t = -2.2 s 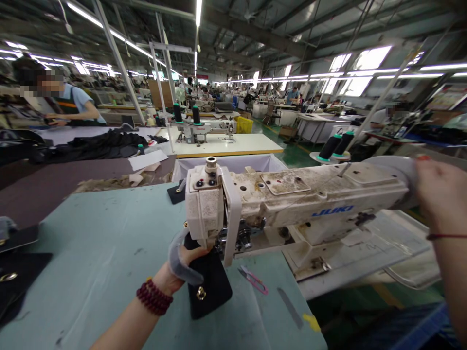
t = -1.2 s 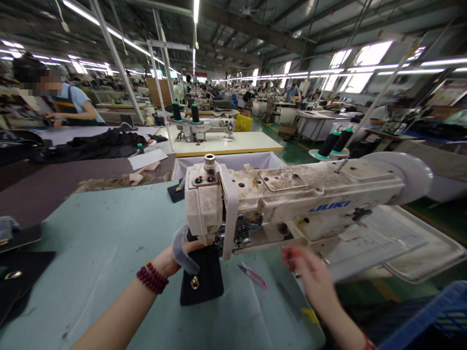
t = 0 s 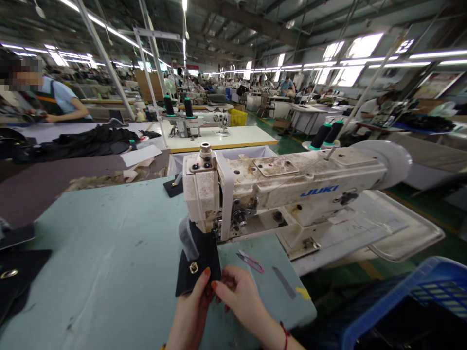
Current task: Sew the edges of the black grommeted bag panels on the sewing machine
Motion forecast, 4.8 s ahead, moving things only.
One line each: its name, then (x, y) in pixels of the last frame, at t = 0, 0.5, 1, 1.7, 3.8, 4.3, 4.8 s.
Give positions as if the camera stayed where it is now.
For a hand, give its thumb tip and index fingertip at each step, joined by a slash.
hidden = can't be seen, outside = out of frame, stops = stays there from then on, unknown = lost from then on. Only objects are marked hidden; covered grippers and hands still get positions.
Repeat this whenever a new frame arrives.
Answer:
black bag panel with wrapped handle and gold fittings: (198, 253) (197, 252) (197, 252) (197, 242) (186, 244) stops
left hand: (211, 272)/(208, 269) (211, 272)/(210, 277) (212, 272)/(213, 274) (213, 255)/(213, 256) (209, 242)/(209, 249) (174, 275)/(179, 275) (191, 259)/(201, 227)
right hand: (211, 282)/(217, 286) (215, 272)/(219, 283) (215, 270)/(221, 282) (213, 252)/(218, 263) (374, 139)/(381, 156) unknown

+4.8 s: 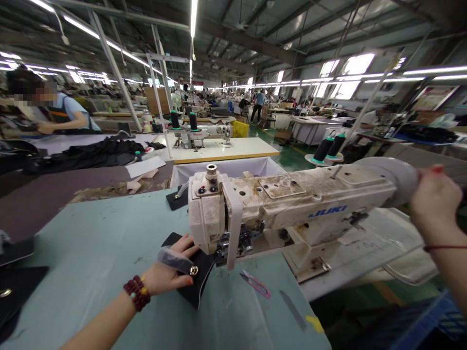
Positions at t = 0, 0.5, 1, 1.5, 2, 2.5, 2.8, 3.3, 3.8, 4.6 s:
black bag panel with wrapped handle and gold fittings: (185, 264) (167, 283) (166, 288) (168, 295) (169, 298) (172, 280) stops
left hand: (193, 283)/(204, 245) (193, 290)/(203, 256) (200, 291)/(208, 259) (204, 290)/(207, 260) (203, 285)/(207, 257) (205, 277)/(205, 256) (206, 277)/(204, 257) (206, 275)/(204, 261) (208, 279)/(201, 267) (207, 274)/(205, 261)
right hand: (410, 176)/(396, 184) (380, 221)/(379, 208) (214, 265)/(217, 284) (216, 264)/(218, 282) (218, 270)/(222, 290) (217, 265)/(218, 284) (219, 277)/(215, 297) (218, 265)/(221, 282) (218, 271)/(215, 290) (219, 280)/(216, 305)

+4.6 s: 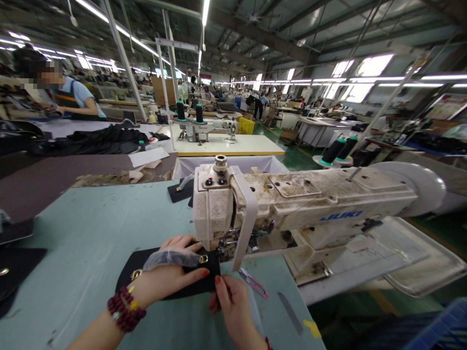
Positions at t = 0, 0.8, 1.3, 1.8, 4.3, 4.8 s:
black bag panel with wrapped handle and gold fittings: (171, 269) (178, 271) (178, 268) (178, 259) (175, 303) (171, 296)
right hand: (218, 277)/(213, 300) (217, 264)/(213, 285) (215, 258)/(210, 278) (212, 254)/(205, 274) unknown

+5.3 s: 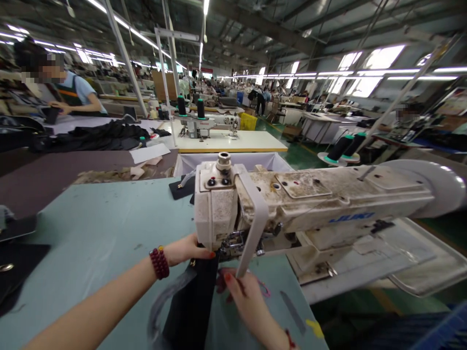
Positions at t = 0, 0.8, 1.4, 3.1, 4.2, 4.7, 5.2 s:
black bag panel with wrapped handle and gold fittings: (190, 303) (194, 313) (208, 314) (209, 299) hidden (164, 319) (177, 333)
sewing machine handwheel: (440, 188) (440, 188) (440, 188) (440, 188) (456, 185) (453, 190) (454, 197)
left hand: (218, 256)/(224, 252) (217, 256)/(222, 256) (218, 254)/(221, 253) (200, 290)/(201, 258) unknown

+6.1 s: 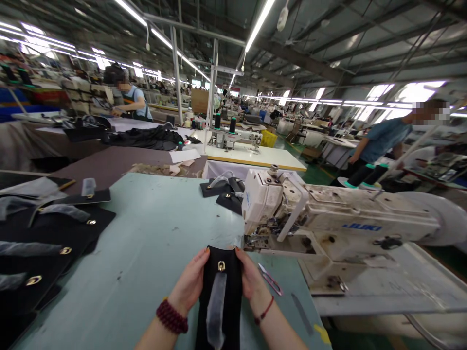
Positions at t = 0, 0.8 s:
left hand: (213, 251)/(216, 248) (202, 248)/(208, 240)
right hand: (234, 249)/(227, 246) (241, 288)/(234, 285)

